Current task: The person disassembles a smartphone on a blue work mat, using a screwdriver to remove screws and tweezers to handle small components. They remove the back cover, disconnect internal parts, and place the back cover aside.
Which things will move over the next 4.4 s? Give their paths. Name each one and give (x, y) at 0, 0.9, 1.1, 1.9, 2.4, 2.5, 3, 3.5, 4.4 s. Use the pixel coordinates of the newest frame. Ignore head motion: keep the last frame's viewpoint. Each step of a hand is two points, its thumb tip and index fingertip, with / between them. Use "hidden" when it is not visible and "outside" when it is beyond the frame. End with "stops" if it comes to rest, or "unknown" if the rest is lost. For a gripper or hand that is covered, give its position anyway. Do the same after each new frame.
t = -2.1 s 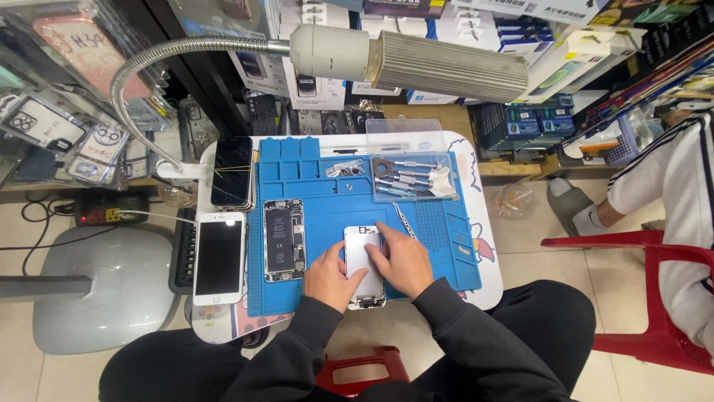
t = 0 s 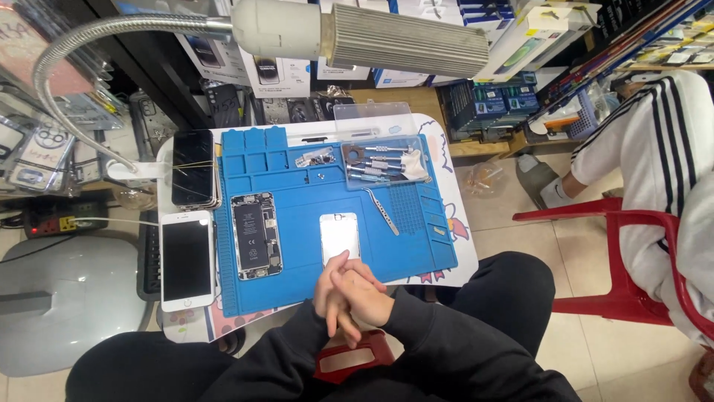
metal tweezers: (384, 213) (384, 213) (384, 213) (384, 213) (384, 213) (384, 213) (384, 213) (370, 204) (457, 231)
left hand: (341, 250)/(369, 266) (333, 278)/(347, 285) (321, 282)/(345, 284) (368, 278)/(372, 291) (383, 282)/(369, 290) (386, 286)/(368, 276) (329, 257)/(334, 287) (310, 248)/(319, 269) (350, 252)/(338, 224)
right hand: (369, 274)/(380, 293) (316, 307)/(333, 349) (310, 293)/(310, 326) (379, 267)/(339, 245) (406, 242)/(349, 246) (396, 248)/(353, 257) (428, 237)/(425, 256) (377, 207)/(379, 201) (454, 232)/(456, 226)

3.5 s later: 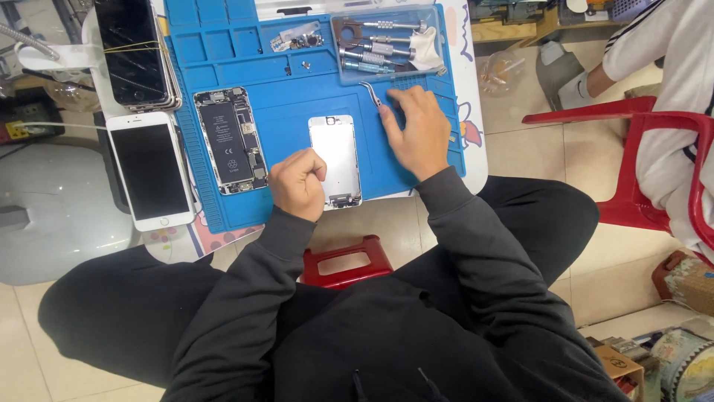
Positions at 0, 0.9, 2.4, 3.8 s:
metal tweezers: (378, 103) (478, 135) (439, 124) (360, 124)
small metal bracket: (455, 137) (455, 137) (411, 119) (335, 125)
left hand: (307, 158)/(319, 182) (353, 161)/(338, 129) (354, 166)/(340, 134) (355, 164)/(327, 126)
right hand: (386, 107)/(389, 100) (475, 137)/(478, 130) (442, 128)/(442, 121) (360, 127)/(358, 121)

